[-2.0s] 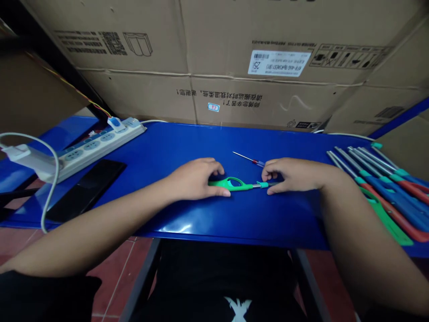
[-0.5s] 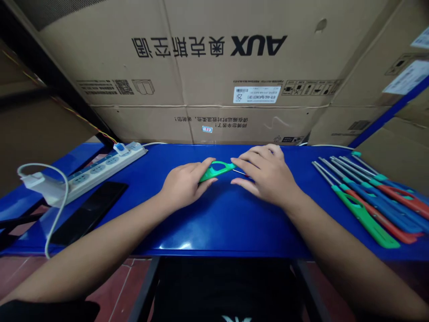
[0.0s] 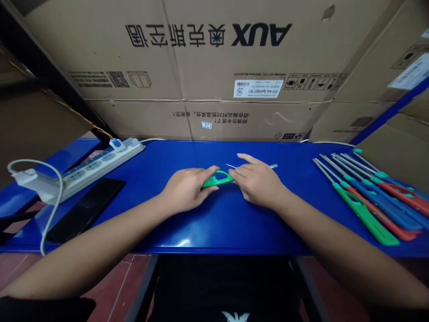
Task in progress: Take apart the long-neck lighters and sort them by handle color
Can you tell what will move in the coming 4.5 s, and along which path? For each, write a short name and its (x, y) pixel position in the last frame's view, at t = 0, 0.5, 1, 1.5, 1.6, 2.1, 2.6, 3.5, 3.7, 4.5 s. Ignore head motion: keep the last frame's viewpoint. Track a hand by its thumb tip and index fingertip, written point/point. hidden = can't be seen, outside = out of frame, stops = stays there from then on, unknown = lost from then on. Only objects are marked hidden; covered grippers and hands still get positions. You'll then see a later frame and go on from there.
green long-neck lighter: (227, 178) (211, 151) (198, 162) (220, 153) (218, 154) (226, 148) (228, 148) (251, 164) (258, 167) (229, 192)
left hand: (217, 187)/(218, 170) (216, 167)/(220, 162) (204, 156)/(211, 159) (188, 145)/(189, 163) (185, 148)/(181, 166) (185, 179)/(183, 176) (184, 180)/(182, 181) (197, 224)/(202, 226) (222, 236)/(225, 239) (239, 193)/(244, 184)
right hand: (236, 179)/(229, 176) (210, 189)/(215, 162) (221, 187)/(208, 168) (227, 171)/(223, 159) (229, 170)/(226, 160) (234, 164)/(232, 156) (235, 164)/(233, 156) (261, 182)/(257, 171) (267, 188)/(263, 176) (245, 206)/(240, 185)

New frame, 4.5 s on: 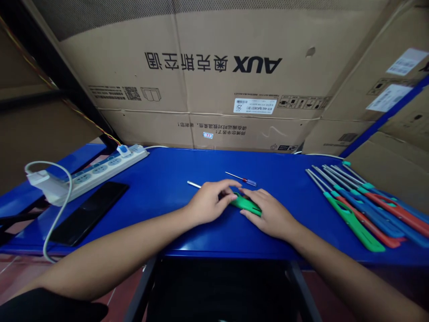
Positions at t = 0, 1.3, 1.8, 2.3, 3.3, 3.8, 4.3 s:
small screwdriver: (243, 179) (243, 179) (243, 179) (243, 179) (248, 179) (274, 195) (274, 196)
left hand: (237, 198)/(242, 190) (258, 215)/(260, 208) (258, 219)/(261, 212) (259, 219)/(262, 211) (262, 223)/(260, 210) stops
right hand: (243, 211)/(238, 191) (284, 200)/(282, 203) (265, 210)/(261, 214) (271, 213)/(263, 211) (256, 180)/(258, 178) (280, 189)/(278, 183) (279, 194)/(273, 190)

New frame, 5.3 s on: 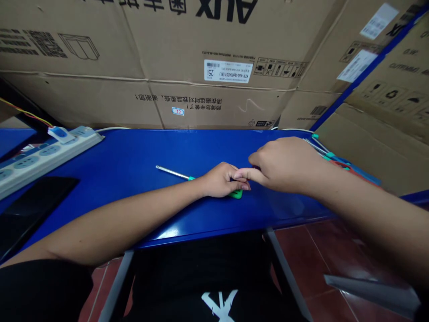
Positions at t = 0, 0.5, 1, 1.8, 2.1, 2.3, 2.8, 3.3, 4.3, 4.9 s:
right hand: (243, 171)/(260, 171) (252, 172)/(260, 168) (247, 176)/(256, 174) (250, 176)/(260, 174) (259, 174)/(262, 173) (251, 175)/(259, 172) (248, 175)/(262, 173) (259, 173)/(256, 174) (255, 178)/(257, 175) (248, 177)/(263, 175)

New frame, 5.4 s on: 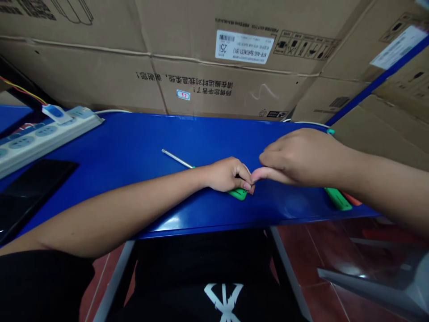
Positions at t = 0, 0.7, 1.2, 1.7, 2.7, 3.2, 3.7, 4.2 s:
green long-neck lighter: (204, 174) (203, 173) (202, 175) (202, 175) (203, 173) (233, 145) (244, 143) (240, 146)
small screwdriver: hidden (255, 173) (266, 167) (279, 170) (275, 186) stops
left hand: (251, 188)/(252, 194) (240, 200)/(248, 188) (240, 199)/(246, 189) (237, 198)/(246, 183) (211, 181)/(217, 169) (228, 166)/(216, 176) (228, 192)/(224, 195) (227, 194)/(214, 198)
right hand: (258, 173)/(271, 169) (249, 174)/(257, 169) (249, 165)/(276, 173) (280, 172)/(285, 176) (222, 190)/(215, 177) (236, 163)/(228, 155) (234, 162)/(237, 154) (242, 164)/(233, 162)

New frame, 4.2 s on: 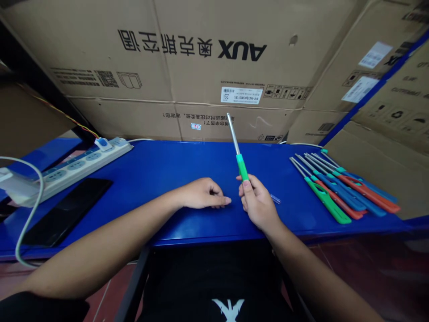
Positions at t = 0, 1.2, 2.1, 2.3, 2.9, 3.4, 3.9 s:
green long-neck lighter: (241, 165) (255, 192) (252, 193) (265, 182) (320, 180) (317, 182) (321, 185)
left hand: (233, 205)/(222, 210) (232, 226)/(212, 221) (229, 227)/(212, 222) stops
right hand: (244, 180)/(237, 178) (259, 206)/(254, 204) (262, 202)/(258, 202) (269, 198)/(264, 197) (323, 193)/(326, 189) (323, 192)/(328, 186) (337, 208)/(342, 200)

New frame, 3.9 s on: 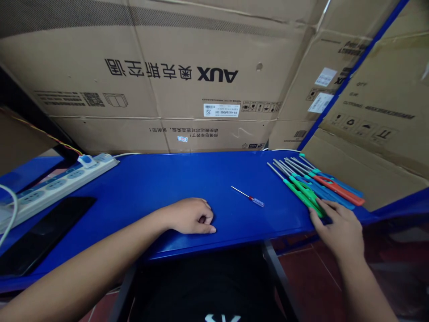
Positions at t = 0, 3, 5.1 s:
green long-neck lighter: (299, 186) (261, 190) (258, 187)
bunch of green, red and blue lighters: (316, 183) (272, 184) (271, 182)
left hand: (215, 233)/(203, 230) (255, 212)/(255, 209) (295, 260)/(300, 234)

